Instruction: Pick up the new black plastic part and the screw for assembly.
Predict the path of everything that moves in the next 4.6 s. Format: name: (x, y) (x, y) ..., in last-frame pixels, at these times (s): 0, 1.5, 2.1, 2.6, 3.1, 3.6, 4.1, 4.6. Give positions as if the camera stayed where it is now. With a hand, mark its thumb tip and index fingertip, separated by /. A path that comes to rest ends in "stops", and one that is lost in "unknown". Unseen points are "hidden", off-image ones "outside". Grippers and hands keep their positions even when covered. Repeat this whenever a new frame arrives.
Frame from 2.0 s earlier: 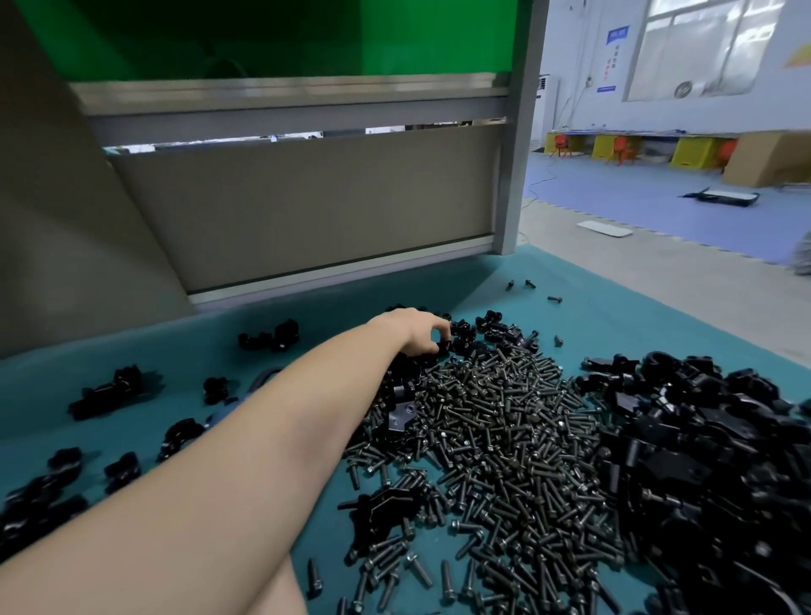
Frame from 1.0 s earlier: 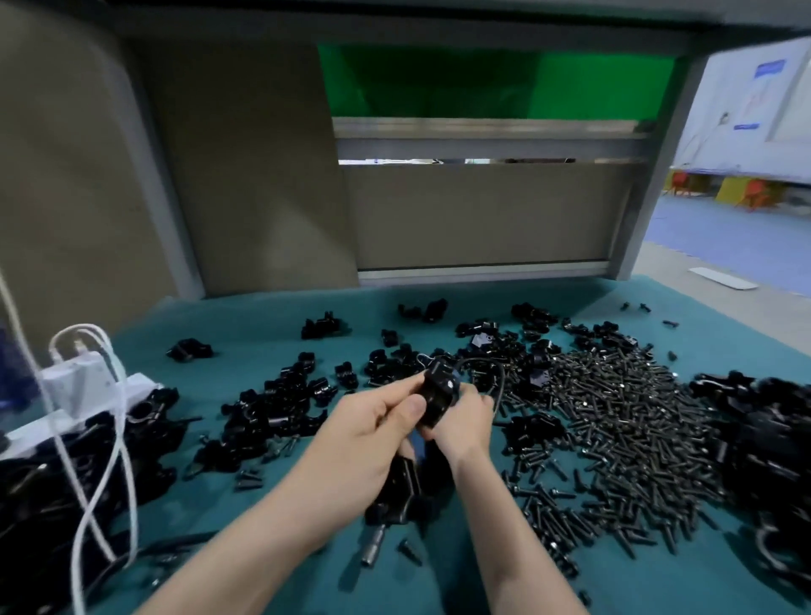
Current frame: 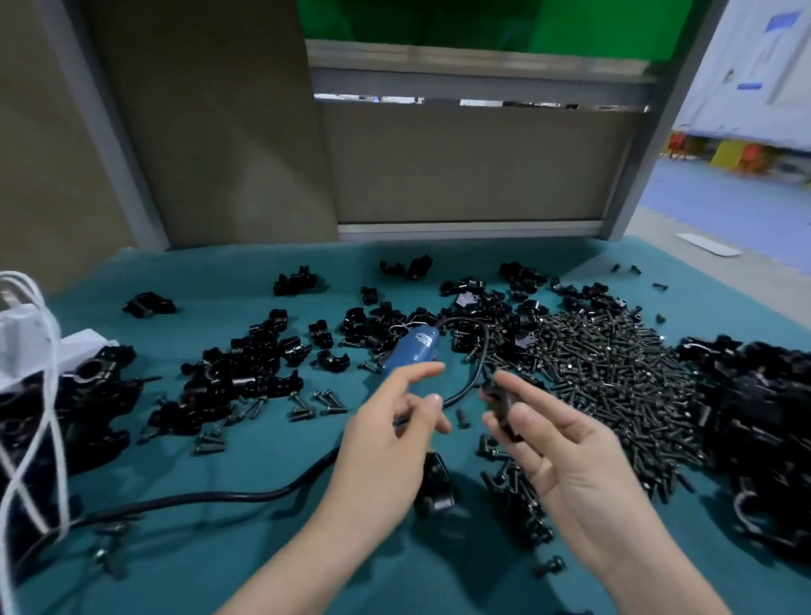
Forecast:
black plastic clamp body: hidden (461, 484) (466, 488) (467, 472) (465, 456) (456, 458) (461, 461) (467, 469)
black plastic clamp cap: (502, 406) (489, 465) (494, 464) (493, 457) (483, 440) (469, 445) (474, 452) (483, 461)
left hand: (440, 391)/(461, 372) (482, 501)/(510, 475) (490, 479)/(508, 465) (473, 466)/(477, 428) (468, 474)/(466, 430) (475, 471)/(470, 427) (474, 475)/(471, 441) (475, 489)/(477, 448)
right hand: (513, 431)/(497, 381) (486, 515)/(458, 448) (494, 493)/(466, 439) (488, 472)/(466, 429) (490, 456)/(471, 408) (479, 476)/(460, 427) (477, 488)/(468, 439) (482, 490)/(480, 450)

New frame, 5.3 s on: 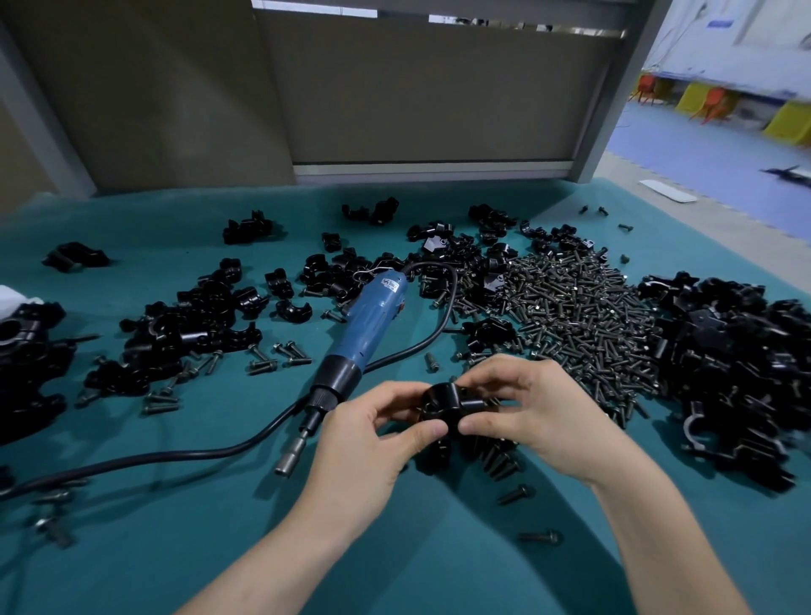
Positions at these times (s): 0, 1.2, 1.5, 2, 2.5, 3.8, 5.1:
metal screw: hidden hidden (494, 272) (438, 395) (429, 394) (426, 405) (436, 410)
right hand: (458, 429)/(454, 394) (541, 288)/(525, 286) (493, 280)/(492, 259) (439, 401)/(441, 388) (433, 401)/(442, 401) (539, 270)/(528, 260) (467, 385)/(470, 389)

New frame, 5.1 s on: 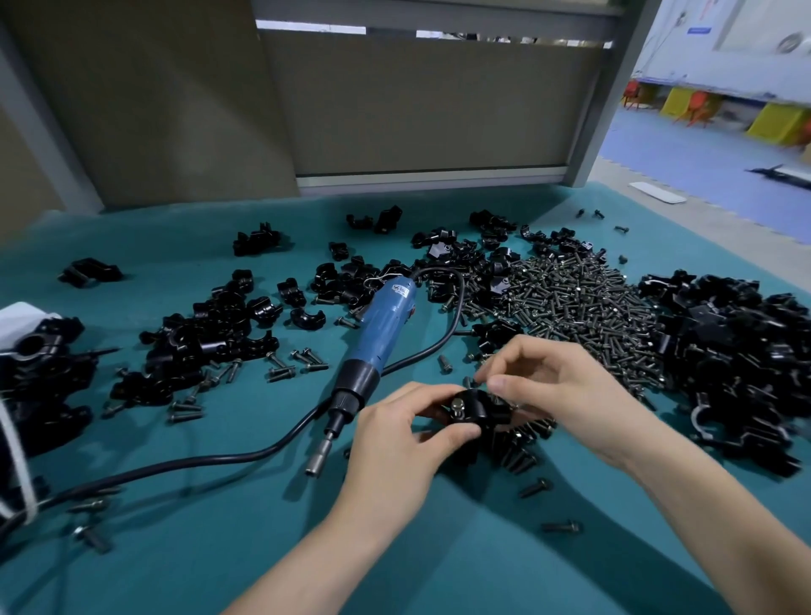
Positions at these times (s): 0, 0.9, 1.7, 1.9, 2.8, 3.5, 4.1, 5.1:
black plastic clamp body: (466, 413) (442, 405) (452, 395) (452, 390) (460, 394) (461, 398) (428, 412) (315, 454)
black plastic clamp cap: (483, 407) (457, 371) (476, 387) (480, 379) (476, 381) (477, 388) (451, 388) (335, 428)
metal screw: (471, 382) (473, 363) (484, 368) hidden hidden hidden hidden hidden
left hand: (475, 427)/(476, 390) (438, 376)/(472, 384) (472, 407)/(464, 364) (475, 408)/(467, 364) (477, 410)/(464, 372) (473, 404)/(474, 369) (495, 414)/(466, 336) (371, 456)/(355, 405)
right hand: (485, 383)/(488, 386) (473, 353)/(464, 378) (488, 365)/(495, 387) (493, 358)/(481, 373) (484, 358)/(482, 378) (475, 368)/(455, 385) (481, 378)/(442, 379) (358, 427)/(362, 428)

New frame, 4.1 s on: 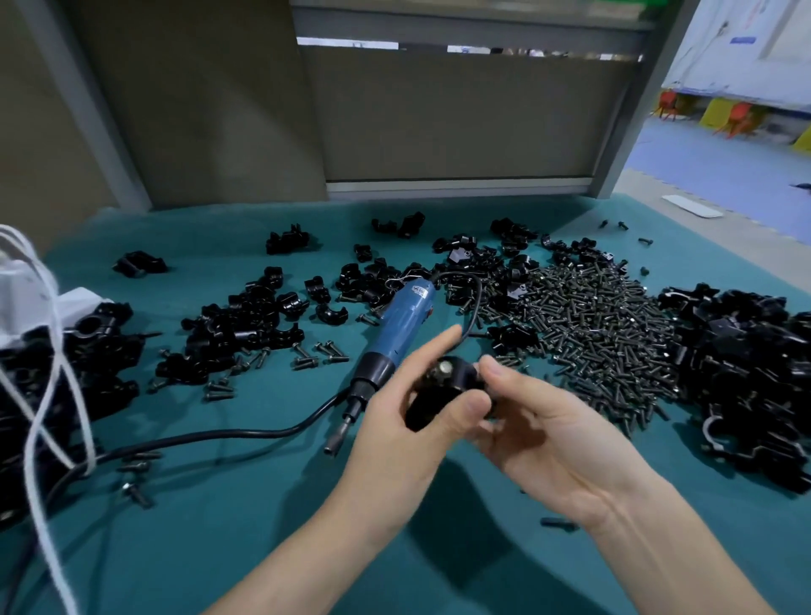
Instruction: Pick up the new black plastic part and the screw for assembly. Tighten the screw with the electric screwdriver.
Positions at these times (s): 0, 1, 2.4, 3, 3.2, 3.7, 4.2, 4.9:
blue electric screwdriver: (392, 337) (392, 337) (440, 275) (430, 280) (421, 272) (410, 261) (413, 261) (399, 260)
black plastic clamp body: (437, 396) (333, 429) (308, 423) (306, 428) (310, 429) (307, 428) (307, 431) (297, 427)
black plastic clamp cap: (459, 375) (352, 407) (325, 405) hidden hidden hidden hidden hidden
left hand: (496, 398)/(475, 330) (384, 432)/(371, 388) (350, 407)/(345, 412) (335, 421)/(320, 428) (341, 421)/(326, 430) (340, 421)/(327, 430) (340, 420)/(330, 430) (330, 411)/(322, 420)
right hand: (487, 368)/(451, 368) (373, 406)/(377, 410) (420, 241)/(429, 246) (437, 222)/(431, 237) (418, 219)/(417, 232) (407, 213)/(406, 217) (407, 215)/(410, 215) (401, 212)/(401, 217)

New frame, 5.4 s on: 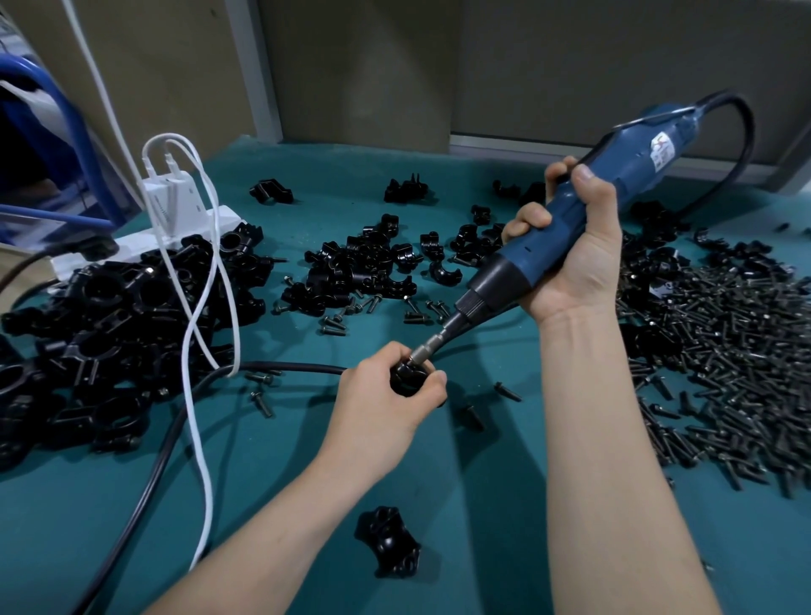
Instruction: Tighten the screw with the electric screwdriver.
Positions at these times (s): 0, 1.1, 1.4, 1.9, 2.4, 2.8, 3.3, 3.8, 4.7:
blue electric screwdriver: (564, 224) (573, 225) (596, 232) (605, 229) (597, 227) (585, 226) (600, 227) (585, 228) (594, 256)
black plastic clamp body: (407, 379) (439, 416) (438, 423) (423, 401) (423, 408) (419, 408) (418, 406) (421, 412) hidden
left hand: (441, 372)/(433, 381) (459, 396)/(457, 407) (464, 403)/(458, 419) (442, 371)/(451, 381) (447, 380)/(448, 391) (448, 383)/(440, 392) (457, 377)/(456, 396) (460, 386)/(462, 406) unknown
right hand: (559, 170)/(568, 174) (592, 175)/(568, 160) (624, 185)/(594, 168) (637, 178)/(600, 169) (618, 179)/(592, 164) (604, 177)/(580, 164) (623, 170)/(599, 160) (601, 166)/(577, 157) (639, 195)/(621, 180)

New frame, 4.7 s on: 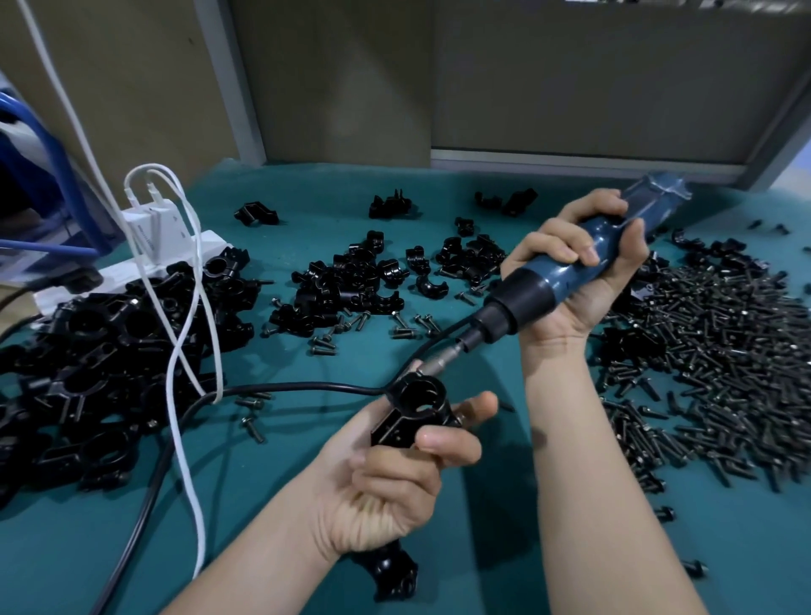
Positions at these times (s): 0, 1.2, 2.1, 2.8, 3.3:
blue electric screwdriver: (570, 266) (579, 218) (568, 190) (550, 190) (587, 198)
black plastic clamp body: hidden (394, 398) (379, 387) (385, 400) (400, 420)
black plastic clamp cap: hidden (407, 383) (391, 380) (395, 387) (409, 402)
right hand: (608, 208)/(591, 193) (590, 164)/(577, 161) (576, 100)/(567, 109) (537, 110)/(539, 106) (586, 118)/(575, 102)

